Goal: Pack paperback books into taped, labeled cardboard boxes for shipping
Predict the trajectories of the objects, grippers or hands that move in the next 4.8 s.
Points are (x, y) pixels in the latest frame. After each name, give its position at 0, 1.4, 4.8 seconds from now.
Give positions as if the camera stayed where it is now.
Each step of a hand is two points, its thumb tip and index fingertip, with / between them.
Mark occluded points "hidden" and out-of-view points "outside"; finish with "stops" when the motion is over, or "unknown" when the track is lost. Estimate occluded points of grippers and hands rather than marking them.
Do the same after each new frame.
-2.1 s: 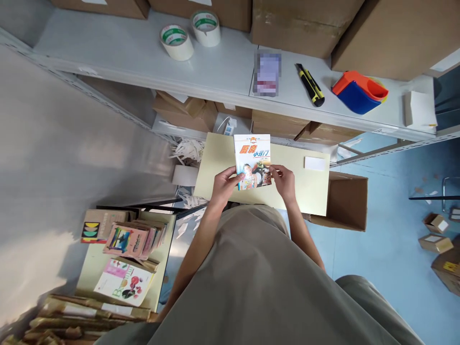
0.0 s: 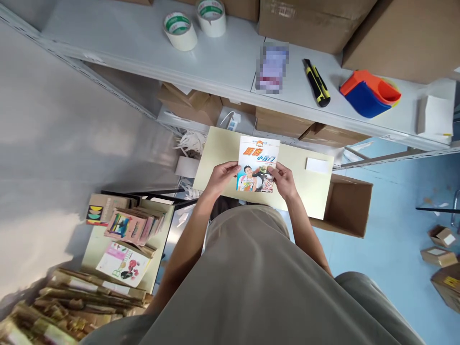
paperback book with orange and blue title: (258, 165) (237, 149) hidden
left hand: (242, 166)/(242, 164) (224, 144)/(222, 159) unknown
right hand: (268, 167)/(263, 165) (249, 147)/(255, 159) (219, 163)/(220, 165)

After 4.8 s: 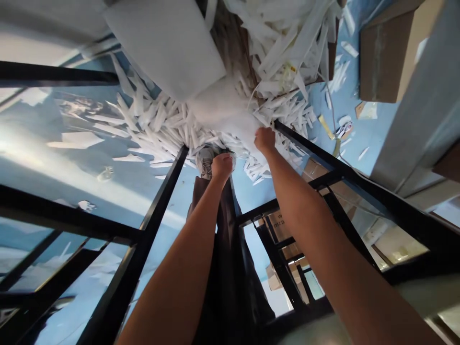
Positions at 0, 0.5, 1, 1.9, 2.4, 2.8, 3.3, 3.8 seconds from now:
white foam wrapping sheet: (226, 110) (229, 133) (239, 207) hidden outside outside (318, 293) (303, 275)

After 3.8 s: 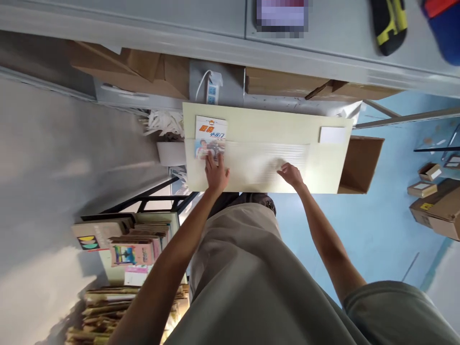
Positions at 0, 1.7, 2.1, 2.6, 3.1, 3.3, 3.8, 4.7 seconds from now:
paperback book with orange and blue title: (211, 137) (264, 161) (272, 171) (268, 163) (268, 162) (268, 162) (270, 161) (273, 160)
left hand: (227, 170)/(219, 154) (253, 150)/(245, 148) (268, 162)/(260, 161) (258, 155)/(256, 154) (257, 156)/(256, 157) (261, 158)/(255, 154) (261, 156)/(257, 154) (272, 163)/(270, 164)

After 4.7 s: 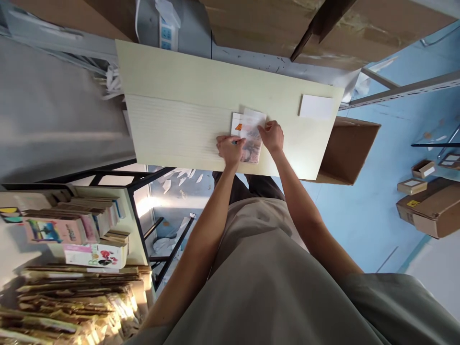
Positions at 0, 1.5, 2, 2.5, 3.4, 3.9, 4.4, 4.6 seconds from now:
paperback book with orange and blue title: (246, 137) (234, 135) (218, 133) (213, 134) stops
white foam wrapping sheet: (194, 131) (181, 136) (181, 132) (183, 132) (196, 136) stops
yellow and black utility knife: hidden outside outside outside outside (258, 108) (202, 128) (194, 122)
left hand: (243, 140)/(240, 141) (231, 156)/(234, 155) unknown
right hand: (259, 127)/(264, 125) (223, 116)/(232, 108) (212, 120)/(212, 113) (222, 128)/(218, 112) outside (259, 123)/(259, 108) (203, 138)/(210, 126) (196, 132)/(202, 119)

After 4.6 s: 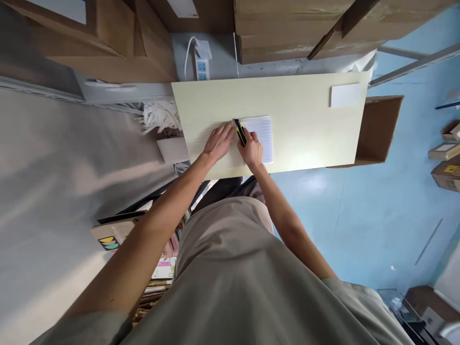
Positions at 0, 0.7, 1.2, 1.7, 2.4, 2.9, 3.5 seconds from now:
yellow and black utility knife: (240, 132) (238, 131) (237, 133) (239, 146) (244, 175) (274, 165) outside
left hand: (232, 139)/(239, 128) (236, 139)/(238, 125) (236, 138)/(239, 127) (236, 137)/(240, 126) (237, 134)/(237, 123) (243, 153)/(240, 132) outside
right hand: (242, 141)/(243, 128) (242, 139)/(241, 126) (238, 142)/(239, 130) (244, 156)/(241, 143) (249, 183)/(244, 176) (276, 175)/(279, 160) outside

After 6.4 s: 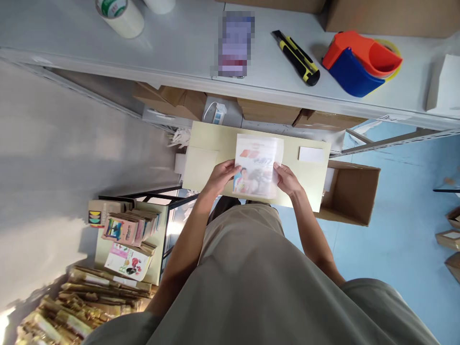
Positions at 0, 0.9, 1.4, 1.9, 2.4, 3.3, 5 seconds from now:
paperback book with orange and blue title: (257, 166) (247, 166) (223, 160) (198, 143) (199, 143) (197, 150) (197, 150)
white foam wrapping sheet: (258, 166) (248, 166) (222, 160) (197, 142) (198, 143) (197, 150) (197, 150)
flattened cardboard box with white labels: hidden hidden hidden hidden hidden outside (52, 342)
left hand: (243, 167)/(241, 163) (237, 169)/(230, 160) (221, 167)/(223, 159) (189, 147)/(195, 143) unknown
right hand: (274, 164)/(270, 170) (256, 162)/(257, 171) (223, 162)/(226, 160) (201, 147)/(212, 146) (203, 148)/(215, 147) (142, 252)/(150, 238) outside/(85, 324)

